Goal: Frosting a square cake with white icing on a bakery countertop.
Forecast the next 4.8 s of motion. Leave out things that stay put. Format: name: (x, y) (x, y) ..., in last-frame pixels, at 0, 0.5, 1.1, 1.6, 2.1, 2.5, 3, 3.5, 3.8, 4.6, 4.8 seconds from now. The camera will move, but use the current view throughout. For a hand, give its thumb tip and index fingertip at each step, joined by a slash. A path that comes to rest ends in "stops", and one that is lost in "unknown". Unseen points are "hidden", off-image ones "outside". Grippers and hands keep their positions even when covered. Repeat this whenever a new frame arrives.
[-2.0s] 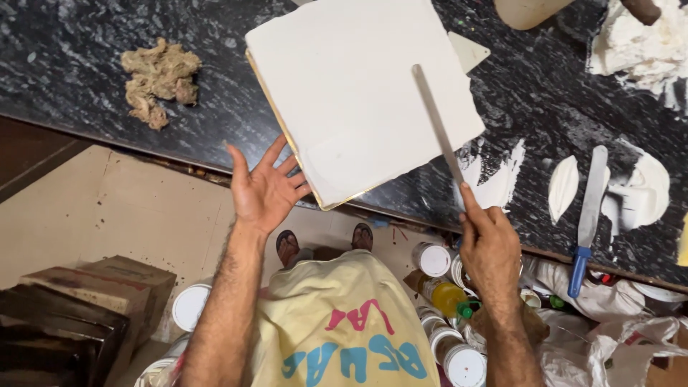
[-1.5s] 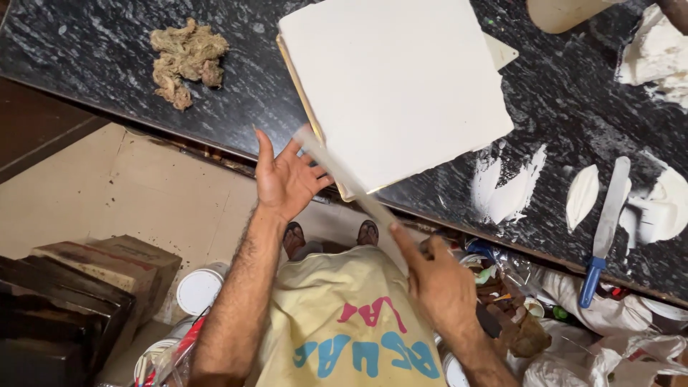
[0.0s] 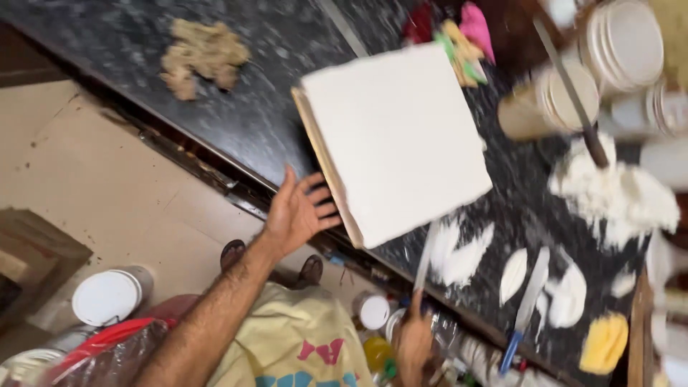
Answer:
square white frosted cake on gold board: (393, 143) (383, 135) (376, 125) (393, 128) (397, 120) (398, 139) (390, 136) (395, 141) (414, 131) (398, 151) (397, 147)
long black-handled icing knife: (423, 274) (431, 193) (394, 217) (505, 233) (498, 259) (409, 214) (421, 239) (506, 244) (421, 249) (411, 206) (412, 205)
left hand: (283, 162)/(325, 168) (251, 116)/(295, 105) (248, 109)/(294, 100) (242, 113)/(279, 102) (274, 152)/(313, 143) (270, 138)/(311, 127) (261, 124)/(305, 119) (252, 129)/(279, 116) (282, 155)/(308, 142) (273, 147)/(313, 136) (276, 147)/(314, 130)
right hand: (414, 314)/(426, 284) (446, 271)/(445, 239) (435, 262)/(418, 238) (472, 301)/(486, 276) (469, 293)/(491, 272) (444, 269)/(432, 239) (454, 275)/(438, 249) (481, 302)/(494, 278) (415, 294)/(426, 267) (441, 252)/(432, 230) (449, 244)/(429, 222)

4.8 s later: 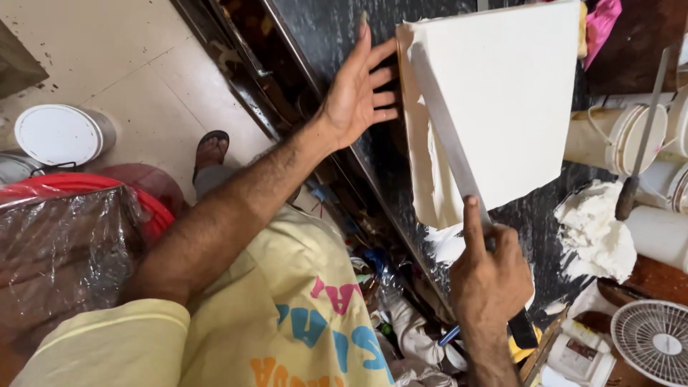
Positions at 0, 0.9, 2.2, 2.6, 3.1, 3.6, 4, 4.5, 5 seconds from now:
square white frosted cake on gold board: (489, 108) (538, 140) (498, 124) (505, 128) (547, 143) (566, 106) (605, 112) stops
long black-handled icing knife: (464, 177) (453, 240) (474, 187) (430, 244) (535, 280) (497, 287) (506, 293) (456, 237) (440, 201)
blue-handled palette knife: (451, 333) (451, 333) (451, 333) (451, 333) (451, 333) (451, 333) (451, 333) (451, 333) (551, 332)
left hand: (359, 38)/(392, 41) (349, 59)/(380, 60) (360, 44)/(404, 56) (360, 39)/(401, 52) (362, 68)/(389, 94) (343, 61)/(381, 76) (409, 203)/(414, 212) (400, 260)/(401, 256) (401, 242)/(396, 239)
right hand: (481, 233)/(478, 204) (418, 276)/(445, 261) (485, 235)/(481, 203) (442, 291)/(446, 266) (468, 308)/(484, 294) (475, 301)/(475, 284) (471, 306)/(477, 294) (468, 293)/(481, 286) (471, 317)/(483, 312)

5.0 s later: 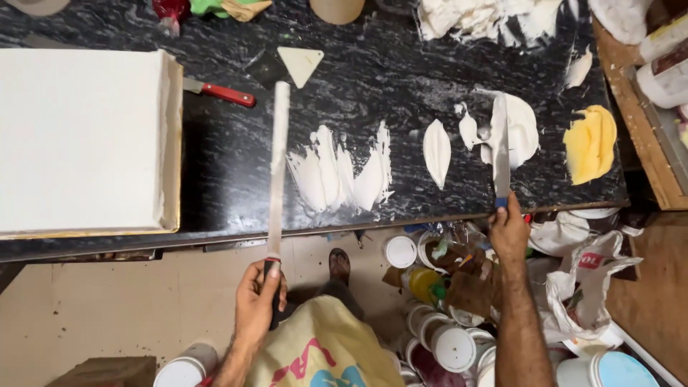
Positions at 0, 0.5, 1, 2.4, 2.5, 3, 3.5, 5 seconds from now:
long black-handled icing knife: (276, 204) (265, 212) (261, 210) (322, 222) (302, 231) (245, 253) (294, 269) (210, 230)
blue-handled palette knife: (501, 172) (377, 185) (395, 185) (415, 181) (419, 182) (471, 207) (326, 211) (450, 185)
left hand: (274, 269)/(279, 266) (283, 266)/(281, 256) (264, 268)/(265, 257) (295, 259)/(301, 257) (273, 276)/(280, 275) (204, 334)/(212, 315) (257, 341)/(267, 321) (249, 231)/(237, 218)
right hand: (499, 208)/(510, 188) (386, 225)/(394, 206) (401, 234)/(401, 212) (424, 225)/(426, 206) (433, 230)/(436, 210) (480, 235)/(472, 241) (355, 253)/(359, 233) (346, 230)/(348, 212)

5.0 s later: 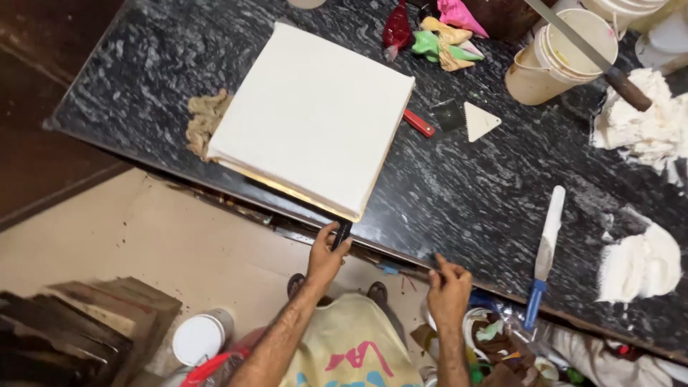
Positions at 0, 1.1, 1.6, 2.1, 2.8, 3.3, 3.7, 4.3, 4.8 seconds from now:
square white frosted cake on gold board: (312, 121) (346, 119) (401, 138) (400, 134) (402, 149) (433, 156) (394, 150) (415, 142) (425, 147)
long black-handled icing knife: (343, 231) (418, 178) stops
white triangular icing scraper: (478, 121) (510, 123) (523, 126) (477, 116) (467, 219) (525, 213) (516, 149) (463, 180) (481, 217)
left hand: (351, 241)/(341, 225) (271, 247)/(269, 241) (297, 250)/(292, 213) (297, 249)/(293, 210) (310, 250)/(305, 210) (344, 272)/(341, 223) (283, 260)/(287, 226) (313, 253)/(313, 213) (341, 251)/(335, 209)
right hand: (434, 272)/(440, 256) (490, 164)/(499, 152) (480, 160)/(478, 151) (431, 143)/(437, 131) (409, 265)/(416, 249) (447, 254)/(453, 242) (454, 179)/(461, 168) (410, 229)/(416, 214) (424, 269)/(428, 255)

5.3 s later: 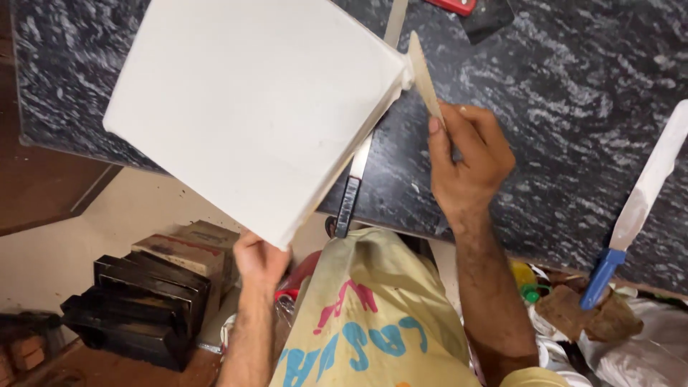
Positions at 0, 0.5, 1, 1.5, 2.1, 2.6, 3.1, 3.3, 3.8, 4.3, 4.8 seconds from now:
square white frosted cake on gold board: (258, 105) (245, 93) (223, 86) (256, 94) (241, 104) (232, 101) (253, 98) (248, 86) (252, 97) (230, 94) (245, 99)
white triangular icing scraper: (424, 77) (354, 65) (475, 151) (439, 133) (367, 192) (386, 155) (359, 6) (331, 19) (349, 204) (483, 147) outside
left hand: (263, 226)/(266, 197) (261, 235)/(251, 179) (268, 226)/(252, 179) (271, 231)/(258, 197) (246, 242)/(237, 191) (278, 249)/(264, 193) (244, 239)/(242, 183) (256, 238)/(252, 181) (274, 238)/(268, 179) (268, 241)/(260, 187) (258, 242)/(255, 190)
right hand: (437, 120)/(441, 104) (388, 113)/(389, 92) (500, 181)/(497, 178) (461, 165)/(466, 150) (399, 224)/(396, 207) (424, 187)/(427, 170) (401, 73)/(404, 53) (384, 90)/(385, 69) (384, 244)/(382, 227) (490, 175)/(491, 169) (404, 72)/(406, 23)

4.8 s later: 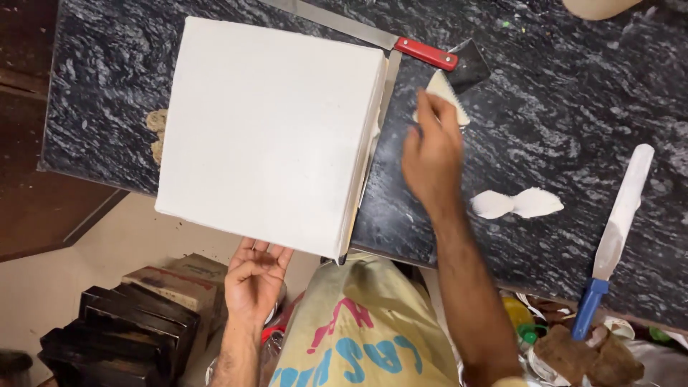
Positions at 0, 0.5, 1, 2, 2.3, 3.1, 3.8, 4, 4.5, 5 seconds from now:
square white frosted cake on gold board: (271, 134) (279, 121) (262, 114) (261, 122) (280, 119) (265, 117) (257, 115) (281, 112) (293, 124) (286, 122)
white triangular icing scraper: (445, 99) (410, 88) (410, 88) (410, 88) (410, 88) (442, 82) (456, 167) (469, 162) (479, 107) (432, 108)
left hand: (266, 266)/(268, 217) (272, 261)/(271, 204) (266, 254)/(265, 202) (301, 262)/(291, 200) (288, 257)/(281, 207) (267, 261)/(255, 212) (298, 265)/(286, 202) (294, 252)/(299, 212) (267, 254)/(275, 218) (276, 262)/(283, 226)
right hand: (417, 130)/(423, 92) (392, 228)/(375, 185) (432, 253)/(429, 218) (412, 245)/(406, 220) (415, 158)/(410, 138) (425, 80)/(438, 73) (497, 174)/(517, 152) (491, 178)/(502, 165) (492, 133)/(501, 119) (424, 136)/(435, 119)

